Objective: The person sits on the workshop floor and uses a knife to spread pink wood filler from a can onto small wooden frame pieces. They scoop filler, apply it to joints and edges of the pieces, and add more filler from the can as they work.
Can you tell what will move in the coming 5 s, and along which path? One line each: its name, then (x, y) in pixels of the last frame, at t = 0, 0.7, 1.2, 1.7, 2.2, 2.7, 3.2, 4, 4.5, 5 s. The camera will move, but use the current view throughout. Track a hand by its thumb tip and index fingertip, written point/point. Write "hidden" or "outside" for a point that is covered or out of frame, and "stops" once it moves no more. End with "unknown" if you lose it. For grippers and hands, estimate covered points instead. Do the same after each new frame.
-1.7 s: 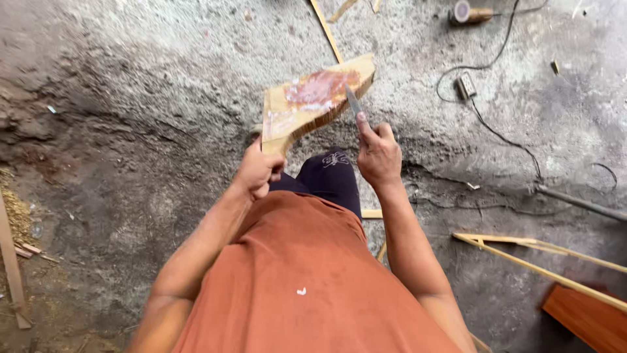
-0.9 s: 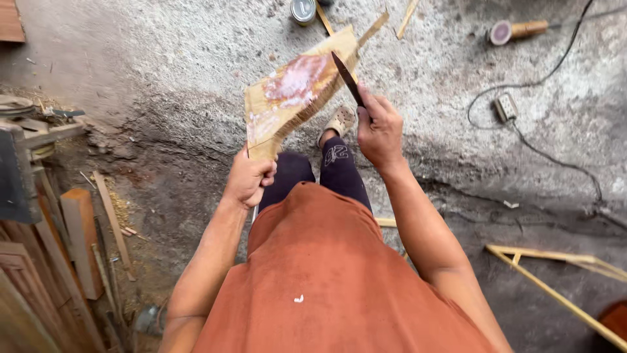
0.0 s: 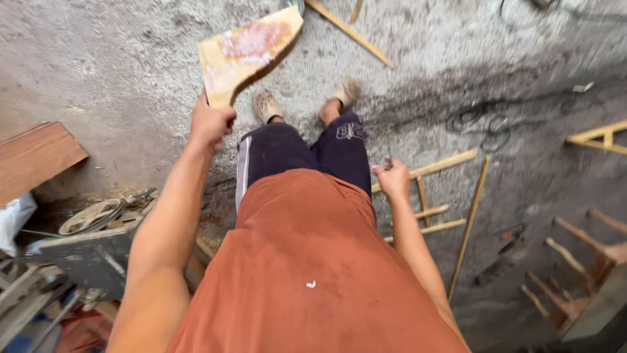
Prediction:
wooden mixing board with pink filler: (247, 51) (361, 43) stops
metal knife: (389, 163) (422, 102) (387, 67) (371, 81) (366, 77) (366, 77) (368, 66) (341, 55) (334, 54) (332, 51)
yellow can of white epoxy: hidden hidden (292, 6) (298, 8) (326, 30) (325, 31) (315, 34) (322, 42) stops
small dark metal can lid: hidden hidden (287, 3) (295, 6) (326, 28) (328, 30) (281, 29) (295, 22) stops
left hand: (235, 115)/(228, 94) (357, 46)/(350, 39) (320, 43)/(326, 28) (290, 22)/outside (317, 49)/(334, 27) (317, 46)/(333, 27) (289, 19)/(283, 22) (313, 51)/(326, 24) (316, 56)/(329, 29) (316, 56)/(329, 29)
right hand: (373, 167)/(383, 158) (406, 112)/(408, 106) (376, 76)/(378, 71) (365, 89)/(364, 85) (363, 86)/(361, 84) (362, 87)/(363, 83) (365, 78)/(366, 73) (349, 64)/(349, 58) (343, 62)/(343, 59) (339, 57)/(341, 59)

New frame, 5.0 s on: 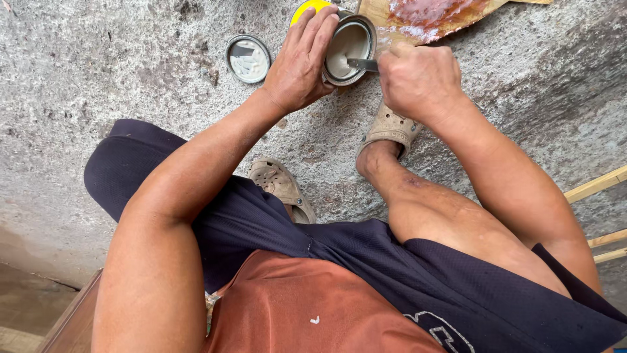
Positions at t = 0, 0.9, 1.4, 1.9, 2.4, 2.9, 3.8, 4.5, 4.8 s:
metal knife: (364, 65) (382, 55) (371, 62) (372, 60) (373, 70) (362, 78) (468, 41) (465, 29) (482, 34)
yellow can of white epoxy: (339, 45) (338, 37) (337, 36) (339, 38) (336, 38) (338, 37) (307, 36) stops
small dark metal can lid: (249, 60) (249, 60) (249, 60) (249, 60) (249, 60) (249, 60) (250, 52) (295, 39) (303, 38)
left hand: (333, 87)/(335, 16) (334, 72)/outside (334, 72)/outside (334, 72)/outside (333, 73)/outside (333, 75)/outside (251, 74)/(269, 34) (300, 80)/(283, 43) (307, 88)/(299, 33)
right hand: (386, 68)/(394, 71) (386, 75)/(391, 55) (382, 86)/(377, 72) (387, 81)/(380, 79) (385, 90)/(377, 80) (374, 100)/(369, 76) (469, 70)/(469, 45) (479, 54)/(471, 33) (484, 54)/(492, 28)

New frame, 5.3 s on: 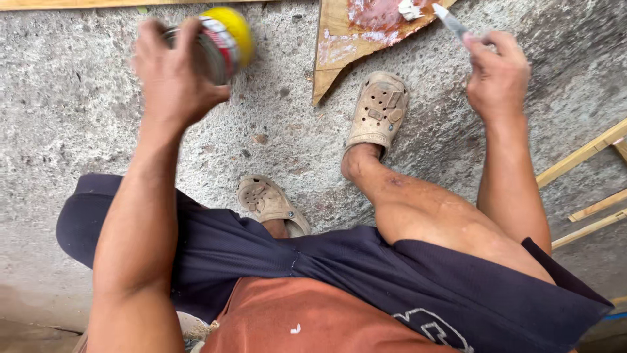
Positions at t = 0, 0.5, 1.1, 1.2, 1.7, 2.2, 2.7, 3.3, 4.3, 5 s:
wooden mixing board with pink filler: (372, 24) (375, 22) (388, 18) (389, 17) (389, 5) (387, 8) (377, 12) (345, 13) stops
metal knife: (456, 25) (466, 32) (440, 52) (434, 49) (417, 62) (432, 29) (441, 41) (416, 50) (368, 39) (365, 50)
yellow can of white epoxy: (214, 44) (154, 75) stops
small dark metal can lid: (194, 53) (146, 84) stops
left hand: (219, 92)/(197, 27) (331, 101)/(301, 57) (315, 95)/(287, 65) (319, 93)/(289, 65) (319, 78)/(297, 63) (319, 79)/(300, 67) (314, 81)/(289, 63) (323, 70)/(305, 56) (333, 68)/(304, 54) (335, 70)/(310, 49)
right hand: (482, 59)/(467, 41) (470, 59)/(474, 40) (436, 79)/(449, 53) (433, 74)/(445, 49) (418, 86)/(428, 64) (429, 72)/(431, 43) (439, 73)/(450, 44) (420, 79)/(424, 56) (380, 65)/(381, 49) (377, 74)/(377, 53)

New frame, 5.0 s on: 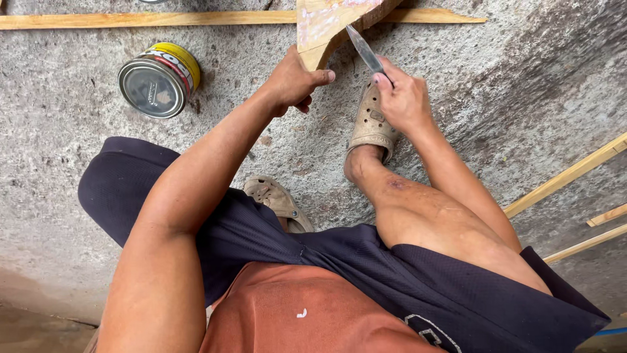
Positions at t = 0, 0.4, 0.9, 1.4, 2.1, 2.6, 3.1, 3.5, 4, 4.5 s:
wooden mixing board with pink filler: (335, 15) (336, 13) (347, 5) (347, 8) (346, 14) (333, 3) outside (351, 4) (339, 6) outside
metal knife: (365, 52) (346, 42) (440, 20) (431, 20) (397, 47) (442, 4) (423, 20) outside (413, 17) (395, 21)
left hand: (335, 71)/(312, 51) (336, 74)/(310, 55) (331, 85)/(308, 56) (334, 87)/(302, 47) (334, 86)/(306, 48) (314, 67)/(306, 56) (321, 76)/(312, 54) (329, 84)/(303, 44) (324, 78)/(310, 54) (325, 76)/(311, 54)
right hand: (377, 76)/(378, 54) (371, 73)/(365, 45) (455, 53)/(451, 27) (453, 39)/(446, 25) (417, 72)/(415, 50) (438, 30)/outside (429, 49)/(433, 19) (464, 14)/outside (417, 45)/(422, 13) (408, 50)/(402, 44)

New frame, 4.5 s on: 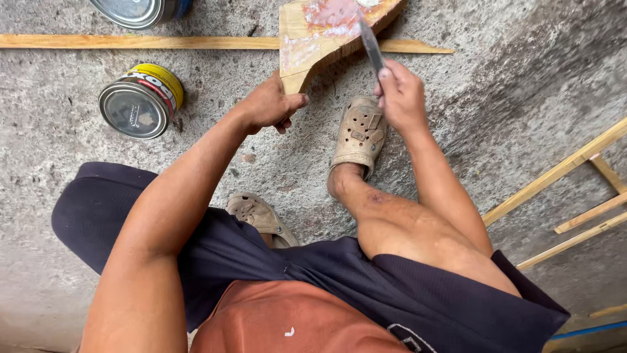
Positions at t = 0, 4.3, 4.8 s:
wooden mixing board with pink filler: (328, 25) (376, 28) (376, 28)
metal knife: (372, 49) (394, 50) (358, 34)
large silver can lid: (127, 10) (172, 13) (180, 20)
left hand: (307, 99)/(293, 77) outside outside
right hand: (385, 76)/(379, 70) (406, 77)/(404, 59) (387, 55)/(378, 41)

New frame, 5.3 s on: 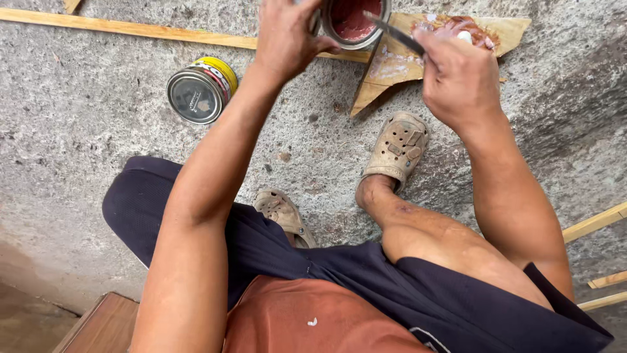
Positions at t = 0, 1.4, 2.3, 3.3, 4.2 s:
metal knife: (400, 36) (376, 44) (461, 71) (452, 80) (381, 39)
blue can of pink filler: (353, 20) (371, 22) (344, 21) (347, 26) (360, 26)
left hand: (341, 52)/outside (346, 56)/outside (332, 52)/outside (335, 52)/(320, 4) (344, 64)/(343, 3)
right hand: (433, 55)/(420, 36) (398, 52)/(385, 44) (470, 89)/(471, 70) (459, 116)/(456, 88) (409, 47)/(392, 34)

